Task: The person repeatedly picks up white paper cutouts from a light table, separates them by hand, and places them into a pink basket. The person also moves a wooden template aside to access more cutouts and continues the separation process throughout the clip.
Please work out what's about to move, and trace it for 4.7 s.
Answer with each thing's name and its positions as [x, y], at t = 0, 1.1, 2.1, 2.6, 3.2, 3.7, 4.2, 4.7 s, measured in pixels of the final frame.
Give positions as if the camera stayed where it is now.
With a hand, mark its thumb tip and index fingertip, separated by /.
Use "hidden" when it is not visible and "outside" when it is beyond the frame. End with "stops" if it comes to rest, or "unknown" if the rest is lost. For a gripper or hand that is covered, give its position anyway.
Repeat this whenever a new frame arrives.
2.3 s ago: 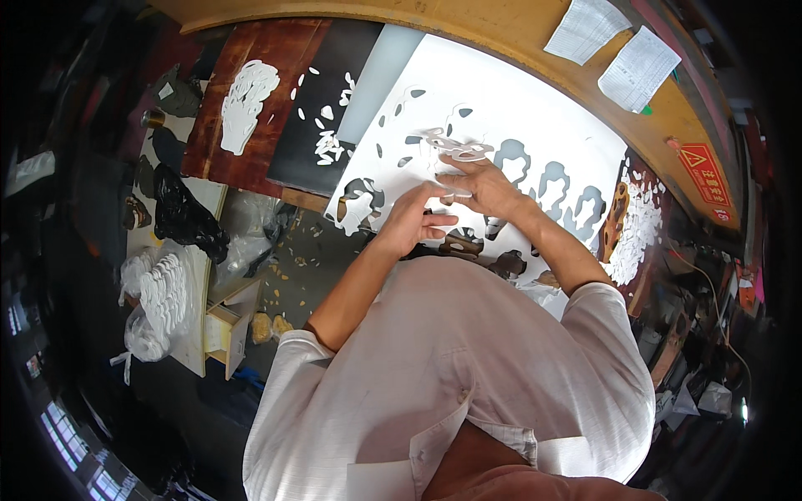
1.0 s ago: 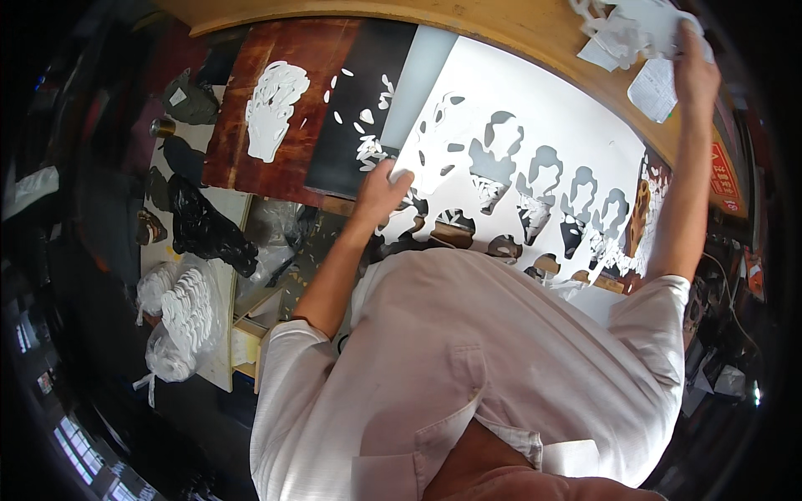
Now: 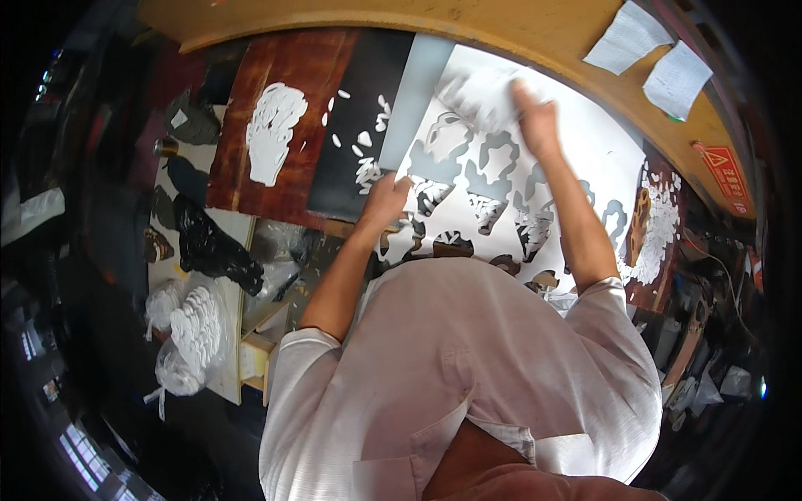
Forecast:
large white sheet: [526, 169] [536, 145] stops
small bunch of white cutouts: [479, 95] [473, 150] [276, 131] hidden hidden hidden hidden hidden
stack of white cutouts: [273, 130] [273, 130] [273, 130] [282, 129] [275, 134] [289, 134] [290, 153] [302, 181]
left hand: [409, 179]/[410, 182] [438, 95]/[427, 104] [263, 161]/[264, 163] [292, 157]/[271, 166] [286, 162]/[282, 172] [295, 174]/[285, 167] [283, 183]/[271, 176] [288, 201]/[280, 185]
right hand: [508, 92]/[504, 97] [504, 88]/[481, 84] [284, 186]/[258, 160] [297, 148]/[303, 150] [297, 148]/[303, 155] [300, 116]/[271, 87] [285, 127]/[298, 116] [355, 201]/[324, 177]

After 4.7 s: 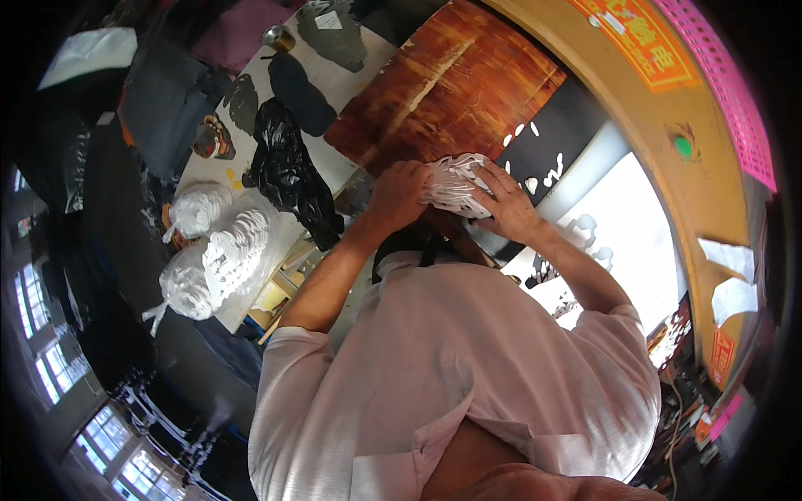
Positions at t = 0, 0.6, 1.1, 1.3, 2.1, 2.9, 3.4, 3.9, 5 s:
wooden cutting die template: [647, 350] [647, 350] [647, 350] [647, 350] [647, 350] [647, 350] [652, 342] [648, 345] [644, 285]
large white sheet: [620, 244] [620, 244] [620, 244] [620, 244] [620, 244] [630, 302] [627, 291] [623, 288] [610, 268]
stack of white cutouts: [457, 184] [449, 159] [454, 148] [451, 155] [440, 114] [429, 118] stops
left hand: [426, 190]/[429, 172] [432, 171]/[419, 135] [433, 169]/[420, 138] [432, 167]/[424, 138] [429, 155]/[429, 142] [551, 244]/[566, 219] [553, 248]/[567, 222] [554, 253]/[572, 232] [554, 275]/[573, 263]
right hand: [482, 222]/[473, 188] [476, 181]/[466, 139] [475, 160]/[471, 131] [471, 171]/[463, 131] [494, 206]/[501, 190] [628, 295]/[635, 297] [667, 314]/[670, 313] [643, 329]/[647, 328] [631, 275]/[643, 269]

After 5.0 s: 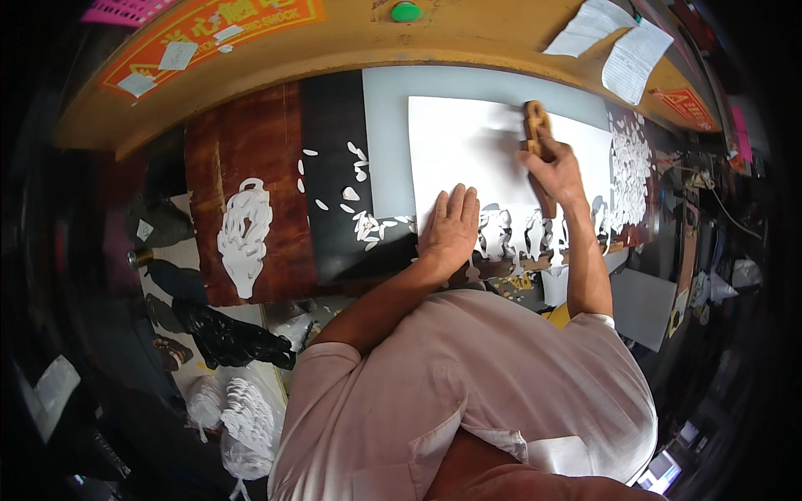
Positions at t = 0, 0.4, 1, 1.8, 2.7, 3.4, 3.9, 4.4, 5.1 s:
wooden cutting die template: [540, 153] [474, 151] [445, 151] [450, 125] [450, 126] [450, 126] hidden hidden hidden
large white sheet: [501, 169] [526, 180] [526, 180] [521, 177] [534, 178] [501, 372] stops
sliding wooden press table with cutting mats: [432, 175] [432, 175] [432, 175] [432, 175] [432, 175] [456, 167] [467, 184] [459, 183] [463, 195]
left hand: [463, 226]/[470, 199] [474, 231]/[478, 210] [427, 230]/[414, 238] [448, 166]/[422, 109] [392, 176]/[378, 157] [403, 215]/[385, 229] [393, 166]/[373, 176] [391, 172]/[373, 182] [392, 190]/[376, 201]
right hand: [522, 156]/[536, 133] [445, 147]/[465, 132] [426, 146]/[450, 129] [477, 130]/[488, 110] [477, 133]/[488, 114] [521, 154]/[518, 145] [613, 213]/[599, 204] [582, 195]/[584, 187] [526, 205]/[529, 201]

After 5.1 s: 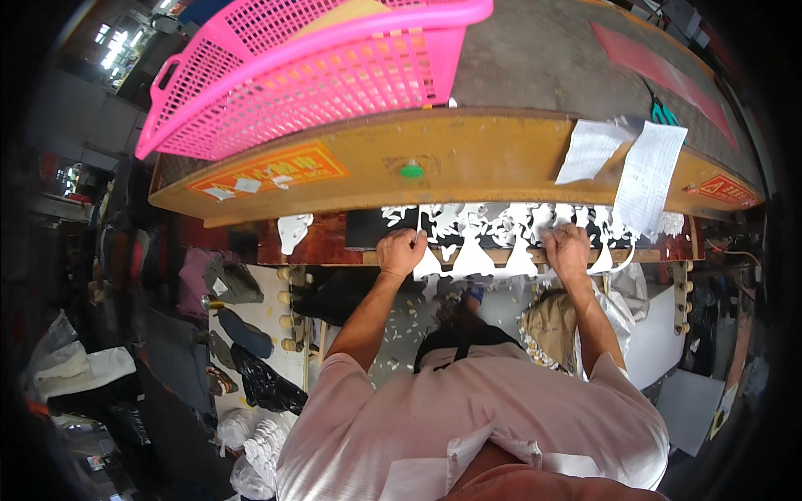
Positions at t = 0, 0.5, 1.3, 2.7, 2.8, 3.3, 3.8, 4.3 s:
wooden cutting die template: hidden [450, 222] [486, 281] [465, 293] [461, 278] [465, 289] stops
single white cutout: hidden hidden [463, 269] [418, 350] [413, 345] [395, 359] [413, 335] [384, 324]
sliding wooden press table with cutting mats: [489, 235] [476, 263] [474, 287] stops
left hand: [424, 234]/[412, 245] [422, 299]/[419, 296] [463, 290]/[456, 296] [407, 360]/[423, 346] [398, 364]/[412, 350] [380, 377]/[389, 360] [426, 289]/[424, 286] [409, 277]/[413, 285]
right hand: [549, 235]/[553, 232] [449, 241]/[468, 205] [490, 284]/[491, 251] [422, 314]/[421, 311] [447, 279]/[446, 284] [430, 314]/[422, 317] [446, 305]/[431, 317] [432, 311]/[424, 317]

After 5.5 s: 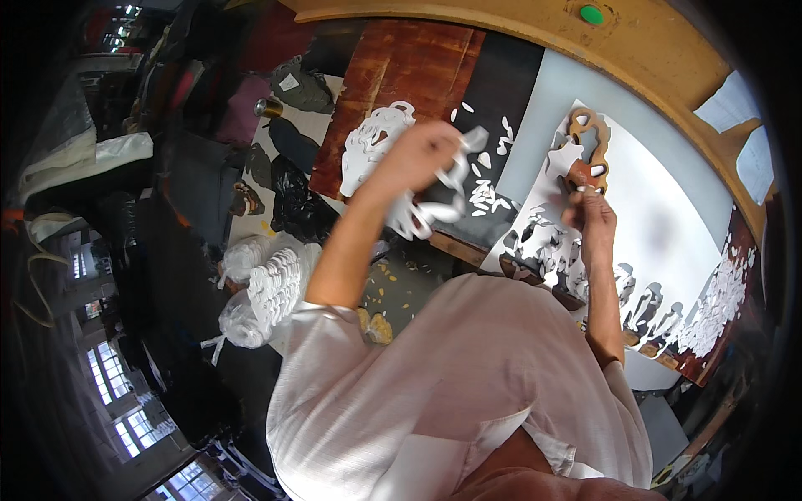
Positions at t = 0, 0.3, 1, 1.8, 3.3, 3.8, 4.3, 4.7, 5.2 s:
wooden cutting die template: [586, 157] [585, 163] [584, 166] [583, 168] [669, 241] [668, 194] [622, 164] [610, 158] [610, 172]
single white cutout: [429, 200] [380, 139] [379, 142] [384, 136] hidden hidden hidden hidden hidden
sliding wooden press table with cutting mats: [551, 182] [551, 182] [551, 182] [551, 182] [551, 182] [551, 182] [551, 182] [551, 182] [572, 213]
left hand: [457, 148]/[461, 147] [374, 107]/[365, 99] [366, 124]/[360, 136] [391, 160]/[371, 130] [581, 178]/[583, 139] [563, 201]/[577, 178] [565, 208]/[573, 181] [566, 210]/[576, 184] [515, 203]/[513, 176]
right hand: [584, 188]/[570, 199] [562, 210]/[555, 228] [599, 188]/[602, 183] [592, 187]/[598, 177] [649, 250]/[666, 240] [650, 205]/[662, 192] [608, 200]/[617, 181] [605, 193]/[617, 169] [647, 259]/[648, 250]

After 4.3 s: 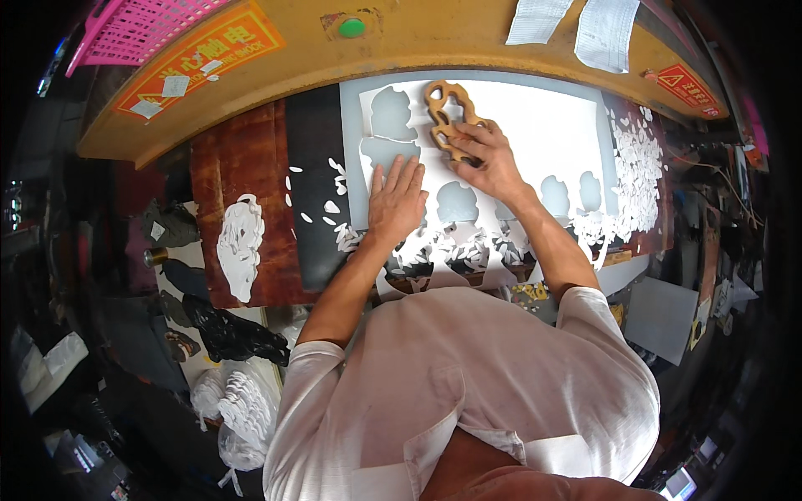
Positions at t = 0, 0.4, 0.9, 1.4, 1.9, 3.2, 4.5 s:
wooden cutting die template: [454, 123] [442, 124] [450, 136] hidden hidden [494, 240] [518, 238]
sliding wooden press table with cutting mats: [432, 182] [432, 182] [442, 190] [457, 216] [458, 221] [462, 284] [462, 284]
left hand: [425, 194]/[419, 167] [427, 196]/[422, 169] [377, 220]/[363, 199] [366, 235]/[359, 236] [366, 235]/[359, 238] [473, 297]/[464, 299] [486, 308]/[478, 294]
right hand: [456, 163]/[454, 141] [451, 158]/[449, 131] [530, 184]/[527, 176] [625, 168]/[636, 160] [506, 229]/[512, 227] [496, 261]/[489, 230] [509, 273]/[515, 253]

